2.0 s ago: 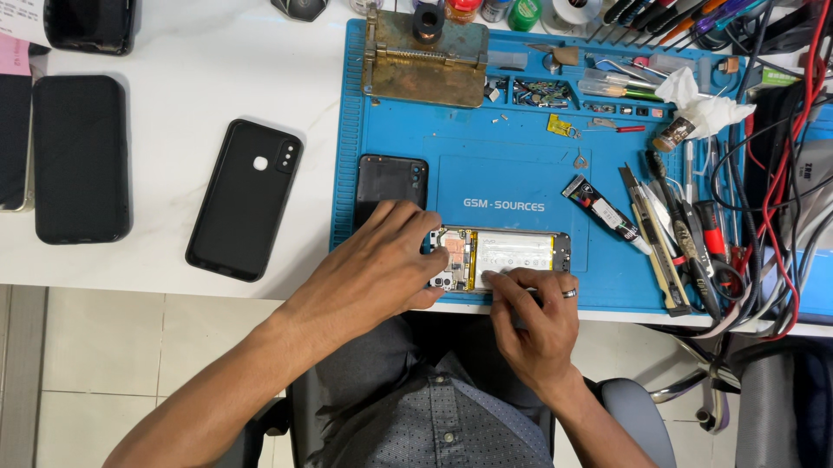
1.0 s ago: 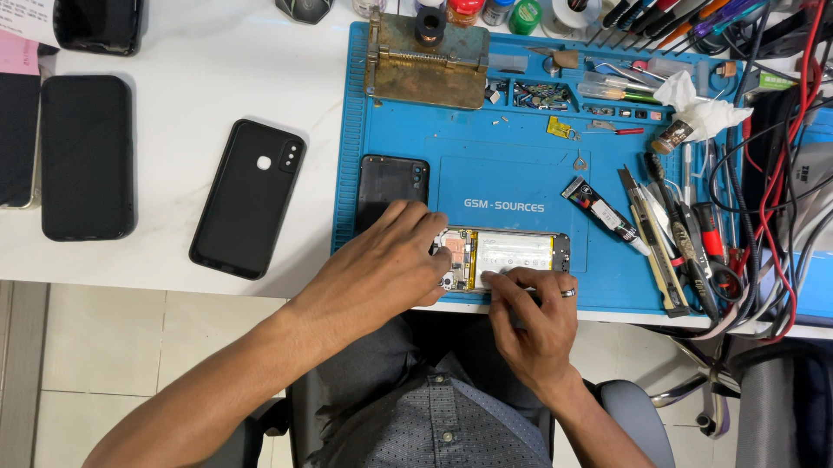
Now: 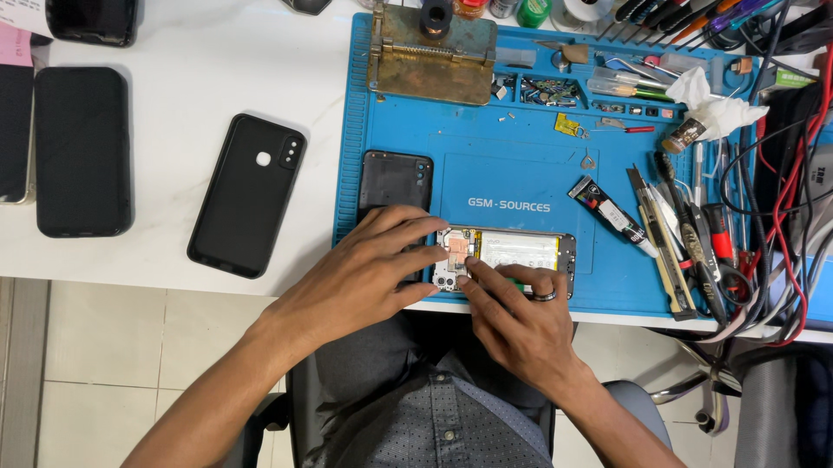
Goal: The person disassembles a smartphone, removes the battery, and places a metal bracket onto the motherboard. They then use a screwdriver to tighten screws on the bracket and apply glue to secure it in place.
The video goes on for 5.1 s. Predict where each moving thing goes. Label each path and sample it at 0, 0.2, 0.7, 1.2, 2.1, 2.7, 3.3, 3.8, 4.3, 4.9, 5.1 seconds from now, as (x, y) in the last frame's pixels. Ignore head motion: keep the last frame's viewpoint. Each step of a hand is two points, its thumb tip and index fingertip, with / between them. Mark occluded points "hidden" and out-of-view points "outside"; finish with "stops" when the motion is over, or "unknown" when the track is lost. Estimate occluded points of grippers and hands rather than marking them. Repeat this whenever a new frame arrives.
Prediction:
opened smartphone with exposed battery: (504, 261) (504, 261) (504, 261) (504, 261) (504, 261) (504, 261) (509, 256) (513, 377) (525, 421) (486, 411) (482, 410)
silver motherboard bracket: (452, 259) (452, 259) (452, 258) (451, 258) (451, 261) (448, 260) (463, 248) (500, 317) (527, 402) (582, 385) (577, 387)
left hand: (437, 289)/(450, 253) (435, 289)/(450, 256) (439, 290)/(433, 279) (438, 296)/(436, 276) (442, 307)/(436, 275) (441, 298)/(433, 267) (420, 312)/(371, 281) (497, 380)/(481, 299) (511, 420)/(494, 326) (478, 374)/(466, 333) (478, 373)/(467, 337)
right hand: (474, 302)/(459, 279) (475, 304)/(459, 283) (467, 305)/(460, 285) (475, 315)/(461, 285) (469, 254)/(448, 240) (467, 251)/(443, 229) (490, 295)/(498, 207) (562, 351)/(585, 283) (558, 411)/(547, 394) (607, 402)/(611, 404) (603, 409)/(606, 403)

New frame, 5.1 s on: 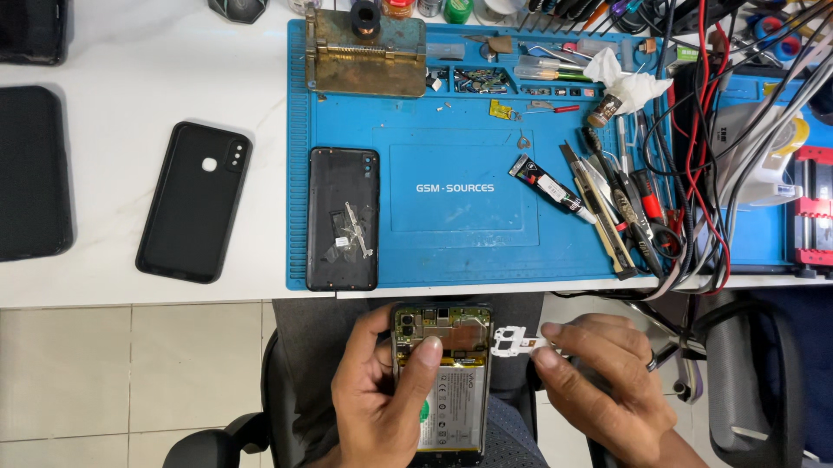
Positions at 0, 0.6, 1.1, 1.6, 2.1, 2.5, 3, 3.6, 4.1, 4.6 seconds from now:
opened smartphone with exposed battery: (440, 381) (455, 384) (450, 387) (448, 388) (449, 393) (453, 390) (465, 393) (459, 389) (470, 407) (472, 401)
silver motherboard bracket: (521, 342) (544, 308) (453, 335) (446, 339) (450, 348) (448, 345) (472, 356) (460, 379) (471, 405) (473, 401)
left hand: (432, 345)/(422, 315) (449, 351)/(445, 316) (455, 358)/(444, 308) (451, 359)/(440, 307) (411, 360)/(443, 313) (418, 358)/(440, 317) (428, 377)/(442, 337) (462, 398)/(444, 364) (461, 420)/(452, 385) (462, 415)/(462, 387)
right hand: (547, 360)/(545, 351) (571, 314)/(584, 311) (486, 337)/(488, 316) (484, 334)/(474, 316) (486, 331)/(468, 323) (480, 336)/(460, 327) (471, 357)/(465, 331) (474, 375)/(451, 352) (481, 425)/(461, 383) (476, 402)/(462, 385)

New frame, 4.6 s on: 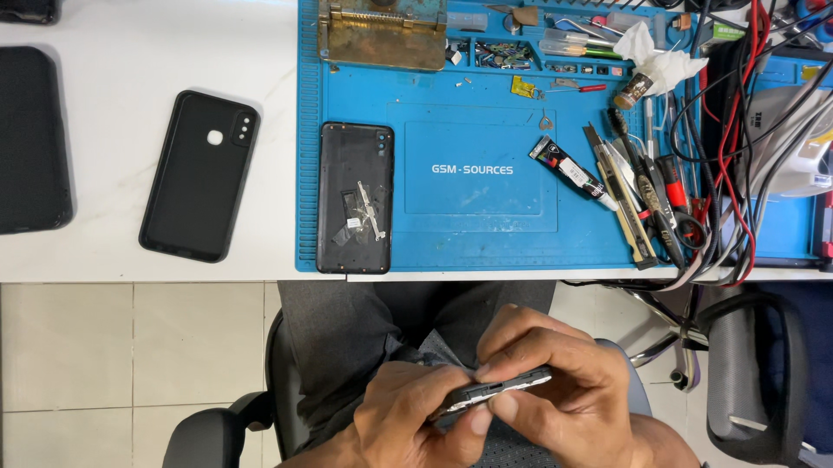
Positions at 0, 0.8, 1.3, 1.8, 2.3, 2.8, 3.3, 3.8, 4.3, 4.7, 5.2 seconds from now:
opened smartphone with exposed battery: (492, 393) (471, 382) (505, 250) (489, 211) stops
silver motherboard bracket: (495, 394) (474, 361) (464, 232) (442, 207) stops
black glue tube: (569, 170) (569, 170) (569, 170) (569, 170) (569, 170) (569, 170) (569, 170) (577, 162) (614, 129) (646, 101) (689, 63)
small brownish bottle: (631, 92) (631, 92) (631, 92) (631, 92) (631, 92) (631, 92) (631, 92) (631, 92) (631, 92) (651, 68) (502, 72)
red-capped precision screwdriver: hidden hidden hidden hidden hidden (656, 225) (609, 196) (620, 187) (721, 56) (649, 59) (547, 63)
left hand: (481, 408)/(479, 378) (466, 372)/(469, 341) (452, 236)/(456, 222) (421, 206)/(422, 204) (427, 204)/(426, 211) (392, 249)/(431, 204) (392, 262)/(437, 206) (396, 266)/(436, 209) stops
right hand: (499, 395)/(482, 377) (489, 367)/(475, 344) (477, 315)/(503, 203) (490, 252)/(491, 188) (634, 200)/(633, 193) (643, 235)/(656, 215) (578, 200)/(605, 163) (606, 187)/(600, 167) (704, 61)/(723, 70) (639, 72)/(674, 101) (498, 74)/(510, 85)

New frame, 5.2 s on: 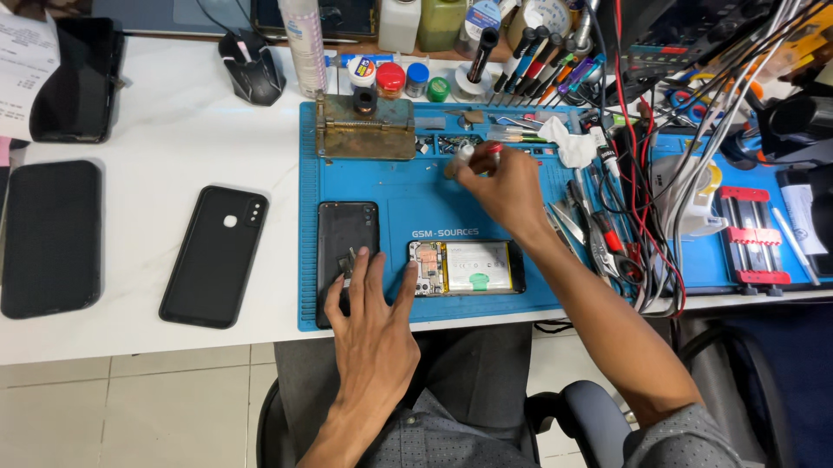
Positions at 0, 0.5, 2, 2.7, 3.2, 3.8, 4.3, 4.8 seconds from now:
red-capped precision screwdriver: (492, 152) (591, 142) outside (600, 225) (412, 230) (416, 258) (461, 254) (458, 286)
right hand: (456, 162)/(467, 169) (582, 165)/(598, 155) (571, 12)/(575, 26) (638, 198)/(584, 179) (410, 217)/(433, 166) (410, 245)/(432, 204) (451, 241)/(477, 208) (436, 288)/(449, 248)

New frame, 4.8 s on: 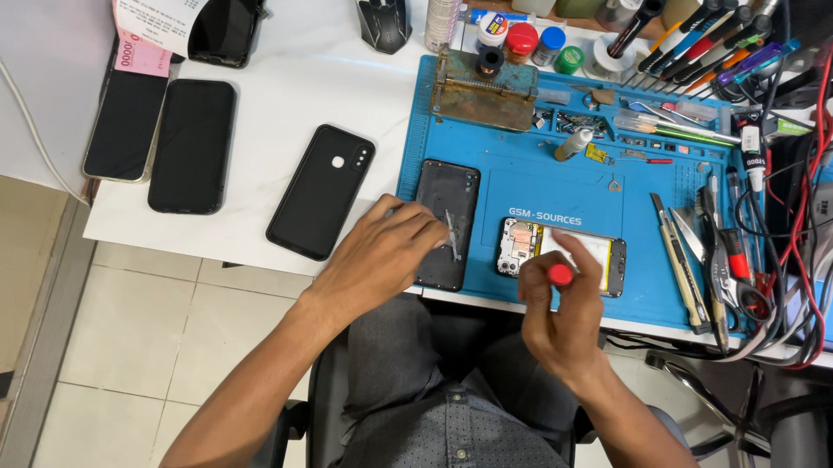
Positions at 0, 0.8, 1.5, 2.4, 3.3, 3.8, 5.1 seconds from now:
red-capped precision screwdriver: (558, 274) (461, 258) (468, 266) (544, 171) (508, 170) (509, 180) (509, 177)
thin silver metal strip: (452, 234) (458, 215) (465, 197) (502, 195) hidden hidden hidden
small clear plastic packet: (444, 229) (450, 210) (455, 193) (485, 186) (480, 171) (484, 180) (477, 181)
left hand: (429, 242)/(442, 239) (439, 213)/(458, 204) (459, 183)/(459, 174) (484, 182)/(481, 181) (476, 164)/(474, 174) (483, 170)/(482, 182) (473, 170)/(477, 176)
right hand: (532, 271)/(559, 234) (450, 270)/(462, 245) (447, 273)/(475, 247) (504, 178)/(502, 177) (478, 189)/(486, 183) (485, 207)/(495, 185) (480, 192)/(489, 192)

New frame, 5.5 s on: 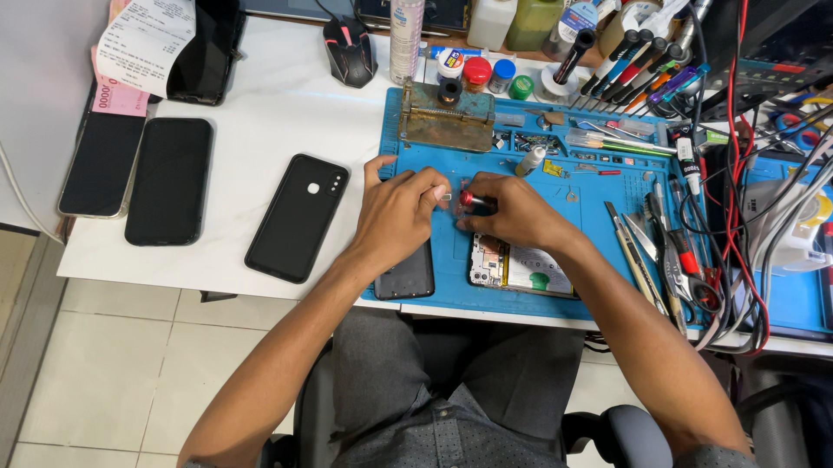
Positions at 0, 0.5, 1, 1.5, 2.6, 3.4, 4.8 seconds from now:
red-capped precision screwdriver: (475, 200) (478, 201) (497, 188) (458, 207) (537, 159) (490, 186) (567, 216)
thin silver metal strip: (459, 204) (457, 204) (412, 232) stops
small clear plastic packet: (445, 198) (440, 197) (442, 195) (442, 191) (409, 223) stops
left hand: (443, 186)/(448, 194) (439, 184)/(444, 189) (438, 187)/(442, 195) (439, 181)/(446, 193) (389, 248)/(406, 240) (417, 249)/(410, 234) (532, 284)/(516, 243)
right hand: (461, 224)/(466, 213) (458, 223)/(465, 218) (473, 205)/(477, 194) (462, 195)/(457, 189) (521, 154)/(502, 163) (487, 180)/(508, 134) (563, 204)/(592, 178)

